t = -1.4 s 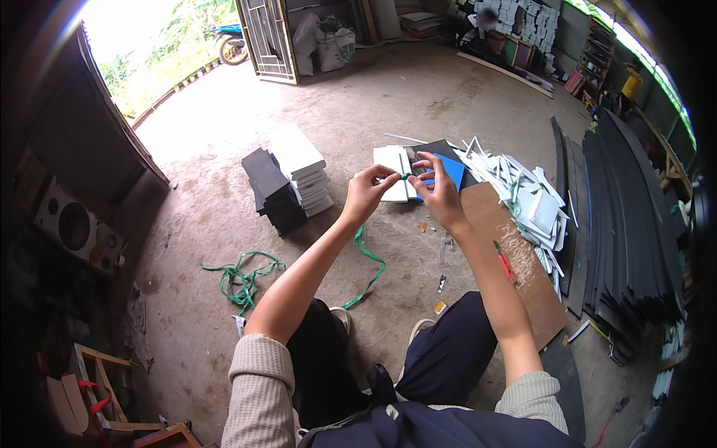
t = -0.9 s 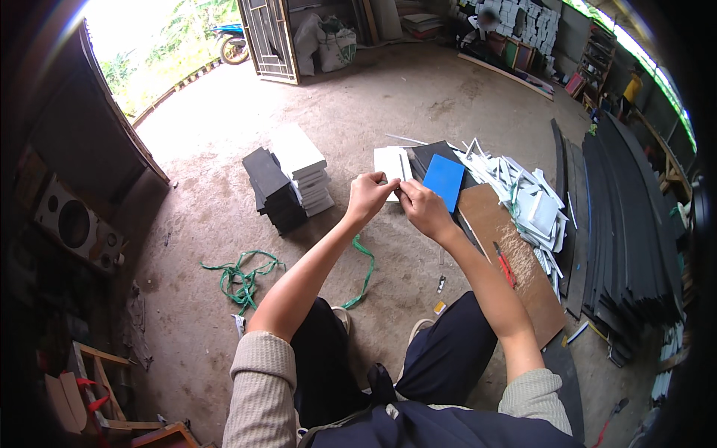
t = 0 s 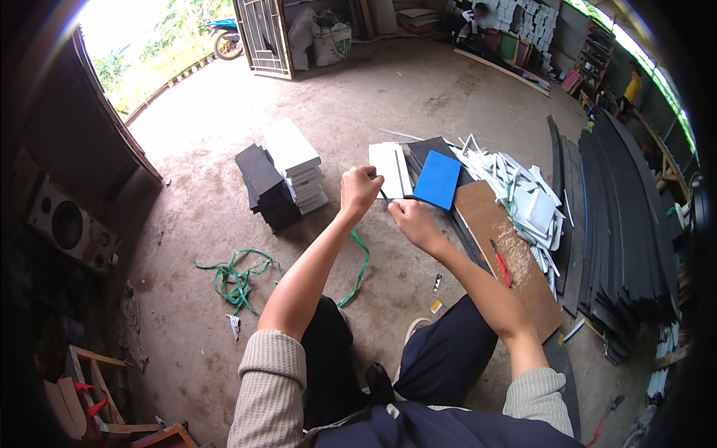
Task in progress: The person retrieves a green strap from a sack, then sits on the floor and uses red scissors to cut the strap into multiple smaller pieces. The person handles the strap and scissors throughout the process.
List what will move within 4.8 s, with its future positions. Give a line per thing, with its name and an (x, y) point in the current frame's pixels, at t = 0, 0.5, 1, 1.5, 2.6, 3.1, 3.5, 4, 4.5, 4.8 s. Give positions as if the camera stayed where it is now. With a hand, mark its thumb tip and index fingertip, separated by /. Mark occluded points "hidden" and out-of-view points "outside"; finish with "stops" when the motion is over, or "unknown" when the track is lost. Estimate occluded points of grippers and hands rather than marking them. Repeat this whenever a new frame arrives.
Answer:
green plastic strap: (383, 196) (384, 194) (389, 184) (402, 173) (392, 193) (377, 192) (382, 189) (407, 197) (401, 199) (397, 199)
left hand: (378, 179)/(373, 181) (379, 176)/(371, 180) (379, 167)/(363, 178) (398, 176)/(392, 177) (374, 166)/(388, 177) (375, 196)/(379, 196) (370, 171)/(377, 174) (393, 212)/(395, 205) (395, 203)/(392, 200) (392, 197)/(392, 198)
right hand: (392, 205)/(396, 214) (388, 203)/(393, 210) (404, 195)/(406, 201) (417, 176)/(410, 172) (391, 183)/(382, 187) (453, 171)/(443, 177) (384, 196)/(379, 198) (451, 164)/(443, 167) (405, 186)/(399, 187) (403, 188)/(395, 191)

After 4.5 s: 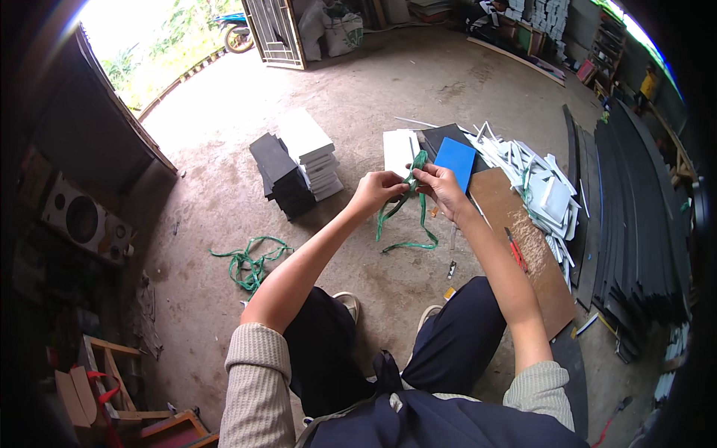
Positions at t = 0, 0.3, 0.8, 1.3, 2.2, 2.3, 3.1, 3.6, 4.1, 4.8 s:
green plastic strap: (412, 183) (408, 183) (425, 186) (382, 186) (414, 172) (414, 172) (401, 185) (392, 149) (399, 191) (444, 159)
left hand: (407, 187)/(404, 184) (403, 180)/(404, 182) (389, 164)/(397, 176) (316, 163)/(311, 163) (402, 192)/(395, 171) (419, 194)/(412, 171) (401, 175)/(392, 173) (306, 153)/(306, 161) (238, 189)/(245, 187) (427, 215)/(414, 174)
right hand: (416, 170)/(410, 171) (414, 172)/(406, 175) (427, 161)/(417, 164) (440, 170)/(444, 174) (477, 106)/(471, 121) (480, 102)/(474, 118) (459, 146)/(473, 143) (480, 144)/(476, 155) (549, 195)/(541, 196) (509, 77)/(497, 96)

